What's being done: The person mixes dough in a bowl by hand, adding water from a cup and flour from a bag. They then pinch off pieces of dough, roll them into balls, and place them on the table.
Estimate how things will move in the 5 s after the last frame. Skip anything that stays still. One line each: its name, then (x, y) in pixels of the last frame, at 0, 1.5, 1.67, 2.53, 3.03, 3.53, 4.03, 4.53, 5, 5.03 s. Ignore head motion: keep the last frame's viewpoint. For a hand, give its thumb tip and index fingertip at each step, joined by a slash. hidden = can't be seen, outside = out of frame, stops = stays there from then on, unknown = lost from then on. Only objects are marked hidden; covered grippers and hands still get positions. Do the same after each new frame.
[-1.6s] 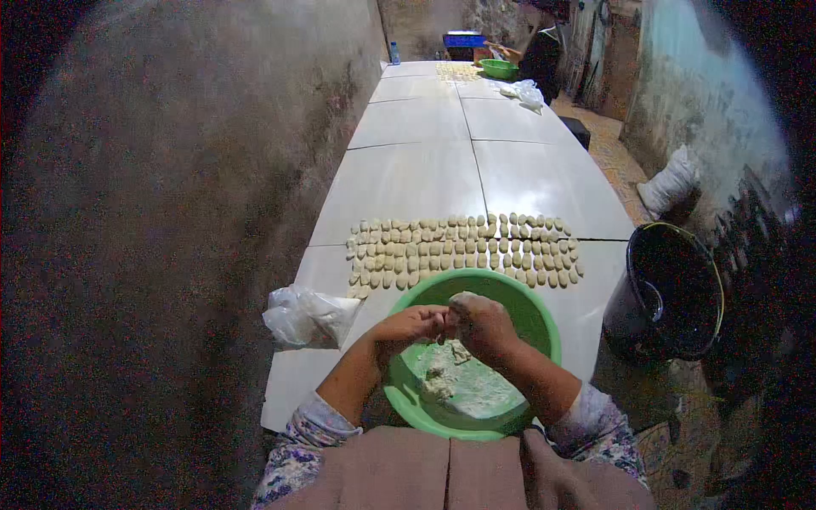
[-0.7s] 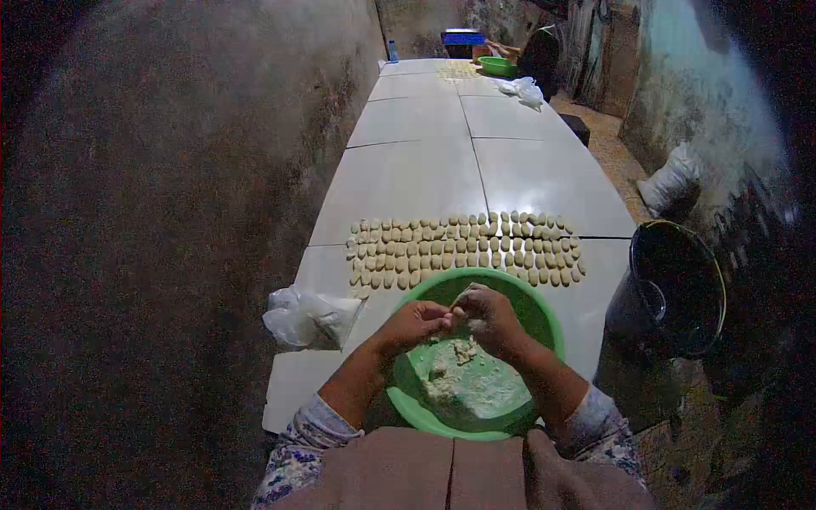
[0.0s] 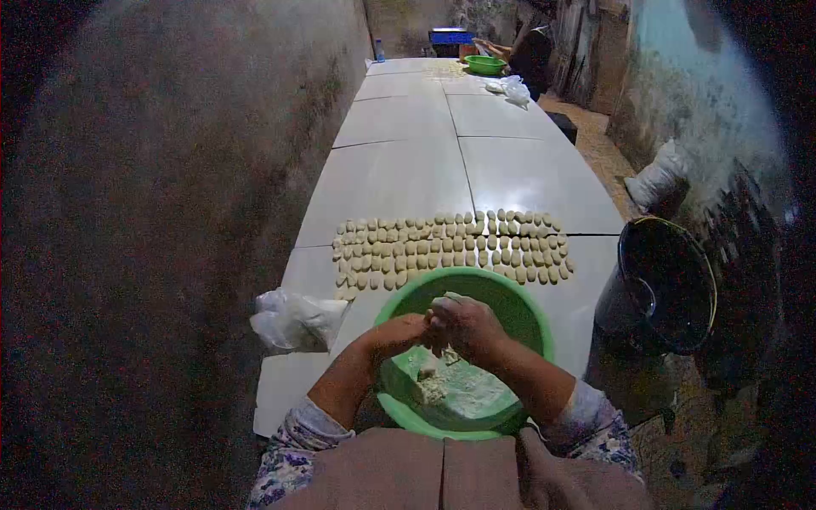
left hand: (437, 321)/(447, 337) (440, 315)/(441, 333) (436, 309)/(444, 324) (432, 335)/(442, 328) (481, 301)/(504, 291) (480, 294)/(508, 275) (472, 279)/(506, 277) (478, 299)/(506, 301) (444, 308)/(467, 274) (442, 307)/(461, 273)
right hand: (434, 319)/(439, 314) (439, 319)/(440, 315) (434, 320)/(438, 316) (467, 309)/(455, 286) (481, 300)/(485, 257) (500, 276)/(486, 257) (469, 306)/(478, 269) (455, 331)/(465, 287) (436, 331)/(445, 287) (434, 331)/(445, 286)

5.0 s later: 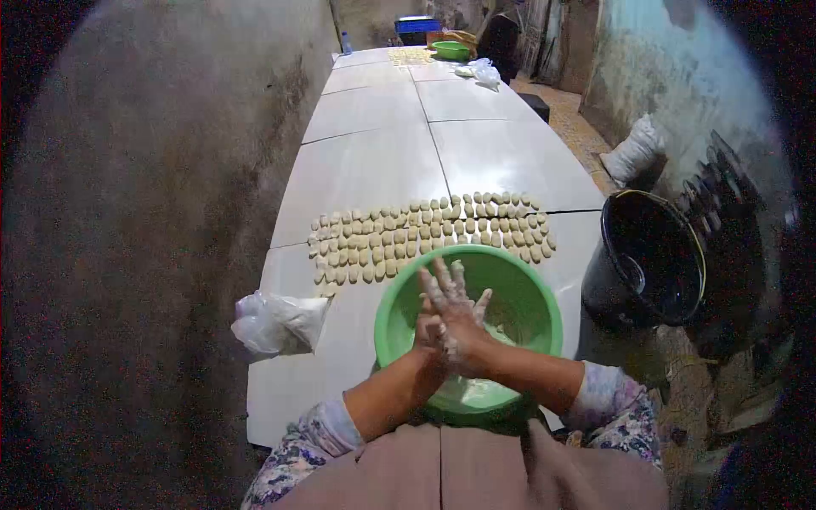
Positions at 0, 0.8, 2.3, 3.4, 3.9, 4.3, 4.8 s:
clear plastic measuring cup: (631, 274) (631, 274) (631, 274) (639, 258) (641, 250) (652, 240) (664, 236)
left hand: (424, 296)/(440, 259) (428, 292)/(479, 280) (417, 291)/(423, 275) (398, 323)/(408, 307) (396, 323)/(409, 311) stops

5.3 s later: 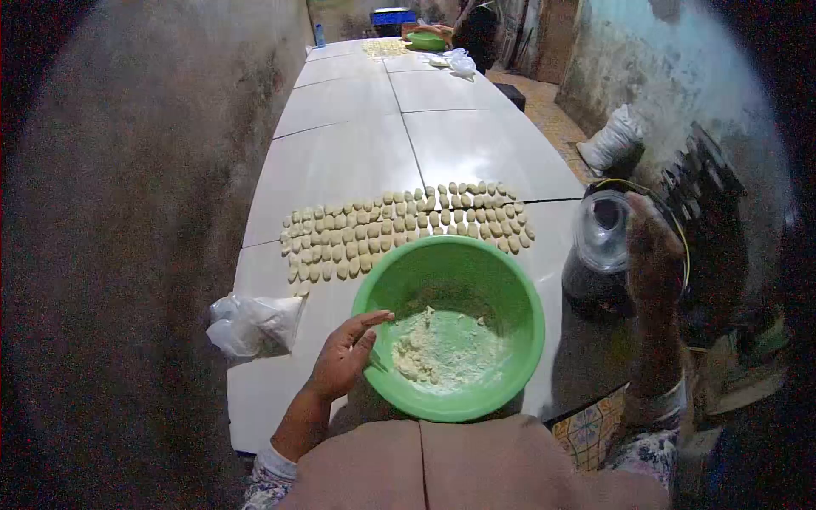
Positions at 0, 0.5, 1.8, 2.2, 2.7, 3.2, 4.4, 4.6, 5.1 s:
green plastic mixing bowl: (449, 329) (449, 329) (449, 329) (449, 329) (445, 330) (443, 334) (437, 334) (422, 330) (430, 332)
crumbly lump of dough: (413, 358) (413, 358) (413, 358) (413, 358) (413, 358) (408, 367) (410, 374) (428, 370) (397, 366)
clear plastic measuring cup: (603, 232) (446, 281) (437, 281) (573, 220) (631, 270) (609, 242) stops
left hand: (377, 327)/(385, 313) (376, 331)/(386, 314) (377, 332)/(387, 317) (362, 332)/(360, 311) (370, 343)/(353, 311) (366, 349)/(355, 326) (358, 341)/(349, 320) (346, 346)/(338, 324) (358, 359)/(345, 326)
right hand: (636, 218)/(634, 194) (466, 312)/(448, 281) (458, 315)/(437, 281) (608, 207)/(607, 184) (648, 241)/(653, 231) (409, 342)/(407, 325) (399, 351)/(388, 342) (435, 361)/(437, 352) (402, 340)/(401, 339)

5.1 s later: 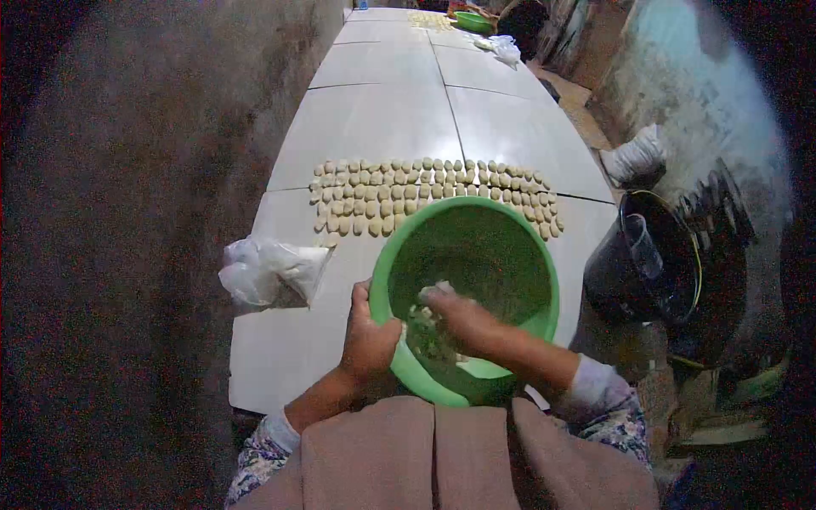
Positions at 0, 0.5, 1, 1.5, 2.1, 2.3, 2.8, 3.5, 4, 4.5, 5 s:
crumbly lump of dough: (428, 331) (446, 345) stops
plastic bag of white flour: (296, 270) (296, 270) (296, 270) (294, 270) (301, 296) (304, 292) (420, 324) (420, 325) (419, 322) (380, 302) (436, 304)
left hand: (395, 319)/(385, 283) (386, 326)/(374, 292) (307, 298)/(290, 290) (276, 268)/(265, 265) (328, 302)/(284, 279) (332, 299)/(290, 268) (411, 331)/(416, 307) (406, 335)/(413, 315) (406, 330)/(410, 310) (376, 294)/(367, 270) (430, 294)/(433, 279)
right hand: (435, 306)/(432, 305) (482, 319)/(480, 308) (459, 338)/(446, 317) (480, 331)/(474, 316) (482, 320)/(483, 309) (482, 319)/(483, 306) (483, 319)/(484, 306) (481, 320)/(481, 307) (482, 321)/(483, 307) (480, 320)/(480, 307) (464, 305)/(474, 290)

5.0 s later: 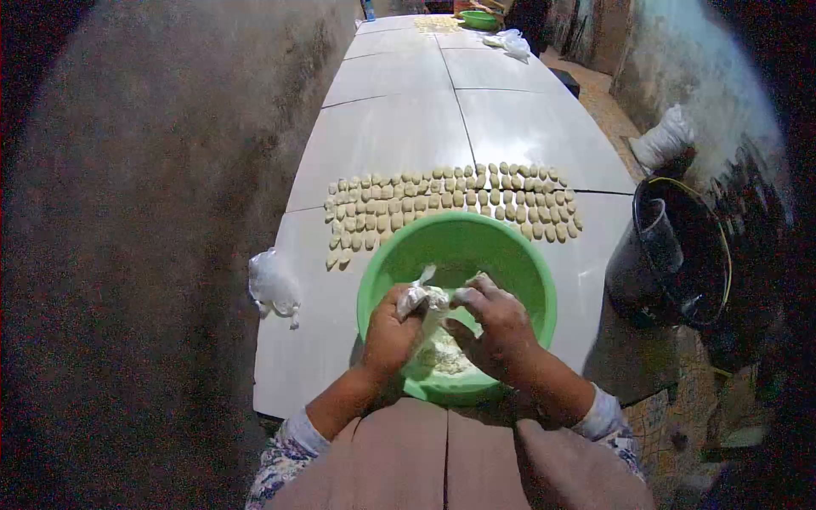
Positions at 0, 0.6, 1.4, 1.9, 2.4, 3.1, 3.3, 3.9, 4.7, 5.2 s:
crumbly lump of dough: (447, 357) (447, 357) (447, 357) (447, 357) (447, 357) (443, 340) (437, 347) (437, 362) (444, 359) (448, 364)
plastic bag of white flour: (426, 317) (424, 319) (431, 322) (290, 271) (288, 284) (297, 286) (319, 297) (321, 304) stops
left hand: (424, 307)/(427, 291) (430, 312)/(428, 297) (427, 301)/(429, 290) (266, 261)/(261, 249) (275, 276)/(252, 267) (289, 286)/(276, 285) (307, 302)/(294, 298) (371, 344)/(341, 307) (344, 339)/(335, 312) (280, 315)/(273, 314)
right hand: (451, 318)/(460, 303) (444, 309)/(446, 299) (451, 302)/(454, 286) (479, 304)/(482, 284) (479, 326)/(469, 304) (457, 314)/(447, 305) (448, 346)/(438, 333) (451, 369)/(440, 356) (457, 364)/(456, 356) (467, 366)/(461, 353)

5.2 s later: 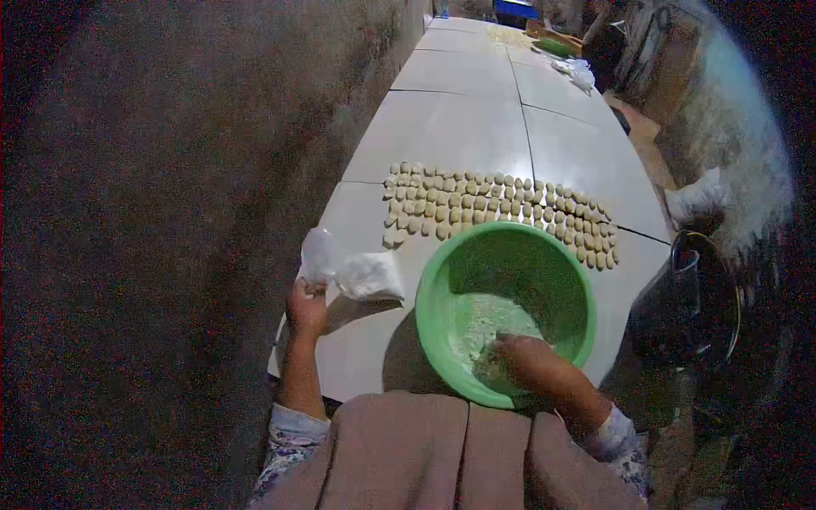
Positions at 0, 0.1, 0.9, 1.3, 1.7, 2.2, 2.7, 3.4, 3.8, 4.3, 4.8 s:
crumbly lump of dough: (492, 358) (491, 358) (503, 354) (503, 354) (503, 354) (503, 354) (503, 354) (505, 347) (505, 349) (466, 341) (532, 330)
nearly empty translucent plastic bag: (319, 256) (304, 246) (519, 279) (541, 308) (537, 311) (526, 311) (508, 292) (342, 258) stops
left hand: (322, 281)/(313, 278) (308, 278)/(302, 275) (471, 295)/(458, 265) (483, 307)/(480, 319) (499, 319)/(492, 315) (492, 324)/(487, 317) (477, 319)/(486, 306) (339, 272)/(328, 263) (346, 267)/(332, 247) (438, 309)/(431, 273) (435, 309)/(428, 275)
right hand: (505, 365)/(500, 352) (509, 358)/(501, 351) (535, 329)/(544, 323) (547, 335)/(558, 318) (543, 313)/(544, 325) (538, 313)/(543, 336) (534, 321)/(538, 332) (522, 339)/(526, 329) (516, 336)/(517, 313) (467, 342)/(460, 330) (547, 315)/(547, 310)

